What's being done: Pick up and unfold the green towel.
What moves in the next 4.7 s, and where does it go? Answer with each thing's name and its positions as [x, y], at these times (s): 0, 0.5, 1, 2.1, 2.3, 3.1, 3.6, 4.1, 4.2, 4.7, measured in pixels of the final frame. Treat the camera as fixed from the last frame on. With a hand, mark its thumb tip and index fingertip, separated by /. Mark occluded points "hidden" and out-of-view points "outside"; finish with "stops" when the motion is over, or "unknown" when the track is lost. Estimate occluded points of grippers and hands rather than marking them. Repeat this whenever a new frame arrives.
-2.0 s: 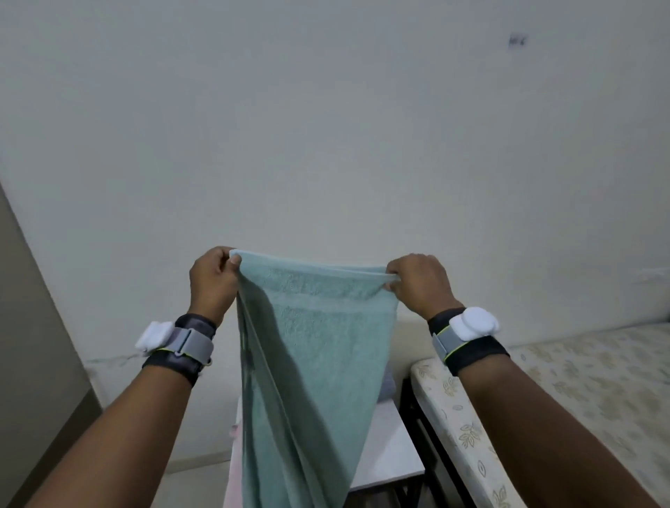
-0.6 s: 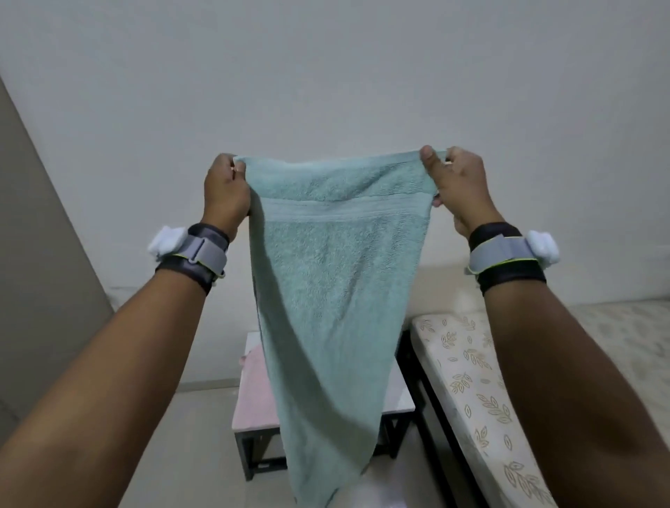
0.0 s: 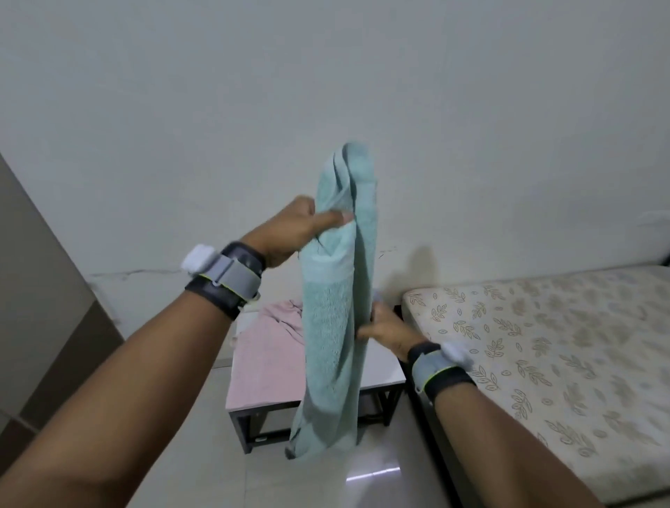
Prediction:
green towel: [335, 304] [334, 374] [331, 401] [339, 391] [327, 380] [345, 285] [351, 323] [321, 334] [317, 338] [308, 293]
left hand: [348, 222]/[344, 239] [307, 265]/[311, 272] [312, 324]/[309, 333] [279, 309]/[282, 311] [247, 277]/[248, 280] [268, 269]/[263, 249] [283, 295]/[274, 274] [251, 233]/[241, 208] [246, 246]/[239, 223] [238, 256]/[227, 232]
right hand: [353, 337]/[344, 317] [331, 316]/[325, 315] [330, 327]/[327, 323] [363, 309]/[360, 314] [409, 289]/[400, 300] [414, 191]/[400, 200] [419, 202]/[406, 213] [393, 259]/[387, 263] [396, 248]/[390, 259] [372, 217]/[362, 221]

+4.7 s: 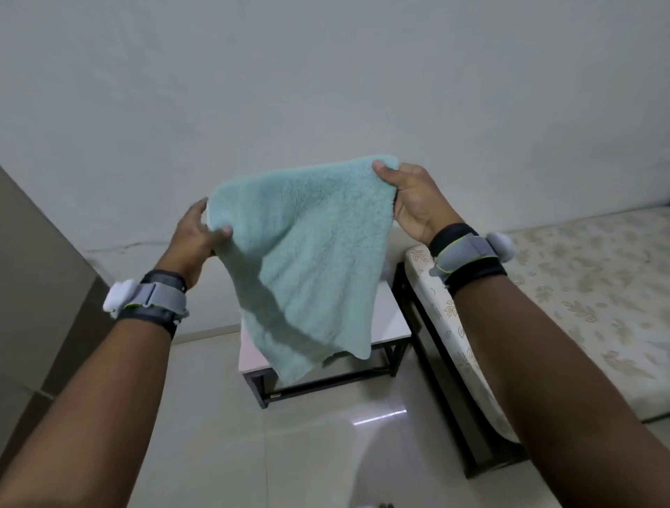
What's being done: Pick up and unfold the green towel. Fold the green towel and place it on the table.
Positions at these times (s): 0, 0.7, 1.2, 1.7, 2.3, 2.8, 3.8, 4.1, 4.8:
green towel: [309, 257] [288, 308] [282, 312] [283, 292] [316, 315] [322, 296] [279, 283] [280, 249] [288, 282]
left hand: [232, 222]/[217, 196] [216, 240]/[204, 218] [182, 251]/[175, 231] [164, 242]/[151, 230] [227, 263]/[224, 234] [223, 247]/[237, 239] [211, 217]/[213, 217] [228, 204]/[228, 205] [248, 300]/[250, 302]
right hand: [373, 169]/[362, 175] [356, 250]/[350, 244] [331, 220]/[348, 241] [332, 229]/[353, 240] [377, 246]/[371, 221] [392, 232]/[392, 223] [340, 202]/[341, 203] [317, 189]/[327, 197] [335, 283]/[335, 280]

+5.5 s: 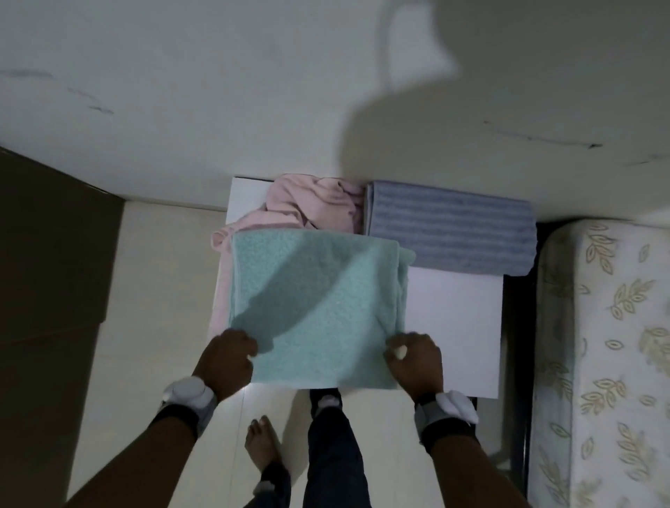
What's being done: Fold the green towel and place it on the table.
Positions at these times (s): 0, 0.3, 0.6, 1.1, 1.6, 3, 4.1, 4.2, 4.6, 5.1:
green towel: [319, 309] [319, 305] [321, 302] [319, 300] [323, 300] [322, 304] [329, 310] [329, 308] [365, 358] [464, 361]
left hand: [236, 367]/[248, 364] [279, 299]/[280, 286] [277, 300]/[279, 284] [261, 242]/[240, 236] [251, 255]/[239, 262] [277, 265]/[270, 252] [282, 307]/[283, 296] [273, 298]/[273, 298] [279, 363]/[284, 345] [375, 336]/[364, 331]
right hand: [389, 355]/[389, 352] [394, 251]/[407, 274] [409, 240]/[409, 258] [391, 241]/[401, 253] [417, 243]/[420, 252] [382, 271]/[396, 263] [381, 309]/[378, 297] [394, 304]/[389, 298] [455, 380]/[439, 360] [576, 375]/[556, 363]

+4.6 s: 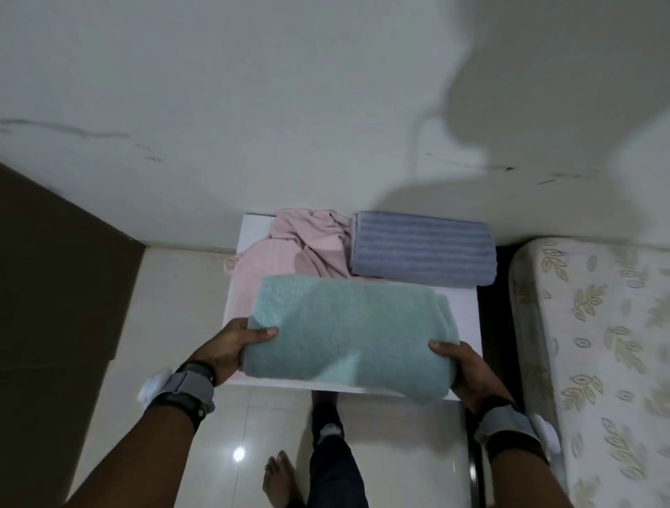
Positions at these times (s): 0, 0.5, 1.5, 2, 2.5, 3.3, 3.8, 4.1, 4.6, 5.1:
green towel: [351, 335] [419, 321] [391, 333] [392, 331] [394, 327] [411, 302] [421, 245] [426, 243] [439, 251] [439, 251]
left hand: [281, 333]/[284, 329] [353, 298]/[348, 306] [351, 301]/[343, 311] [355, 286]/[344, 300] [347, 290]/[327, 300] [363, 274]/[357, 284] [376, 228]/[360, 243] [396, 232]/[381, 212] [401, 238]/[377, 215] [398, 265]/[378, 240]
right hand: [425, 348]/[415, 342] [516, 332]/[503, 328] [469, 319]/[467, 329] [466, 308]/[468, 323] [461, 313]/[471, 325] [477, 295]/[476, 296] [494, 237]/[494, 249] [471, 234]/[484, 221] [462, 235]/[491, 220] [432, 249]/[460, 232]

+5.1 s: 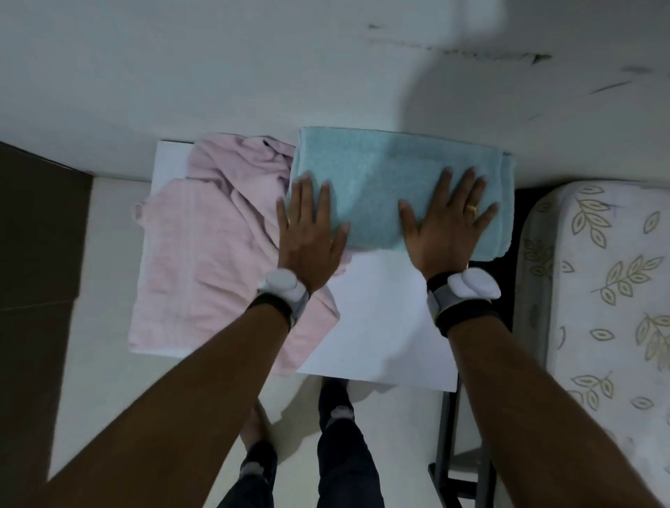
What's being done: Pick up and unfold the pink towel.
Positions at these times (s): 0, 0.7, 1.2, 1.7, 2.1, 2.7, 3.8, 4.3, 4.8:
pink towel: [220, 249] [206, 295] hidden hidden hidden hidden hidden hidden hidden
left hand: [348, 223]/[322, 184] [209, 360]/[199, 373] unknown
right hand: [404, 200]/[454, 173] [237, 365]/[253, 378] unknown

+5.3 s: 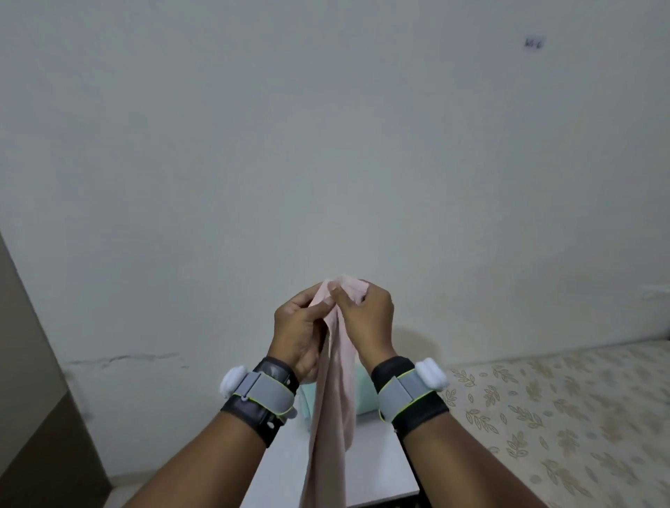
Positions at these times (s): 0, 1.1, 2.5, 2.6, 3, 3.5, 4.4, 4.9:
pink towel: [333, 393] [300, 490] [289, 427] [290, 392] [320, 391] [331, 397] [326, 408] [323, 456]
left hand: [337, 303]/[338, 289] [306, 352]/[303, 350] [287, 286]/[286, 279] [276, 244]/[275, 239] [271, 271]/[270, 270] [242, 261]/[246, 262] [235, 255]/[232, 259] [350, 382]/[322, 385]
right hand: [335, 286]/[335, 290] [310, 343]/[315, 331] [298, 365]/[301, 349] [310, 400]/[317, 375] [412, 323]/[410, 320] [421, 279]/[421, 275] [421, 261]/[429, 257] [343, 311]/[340, 307]

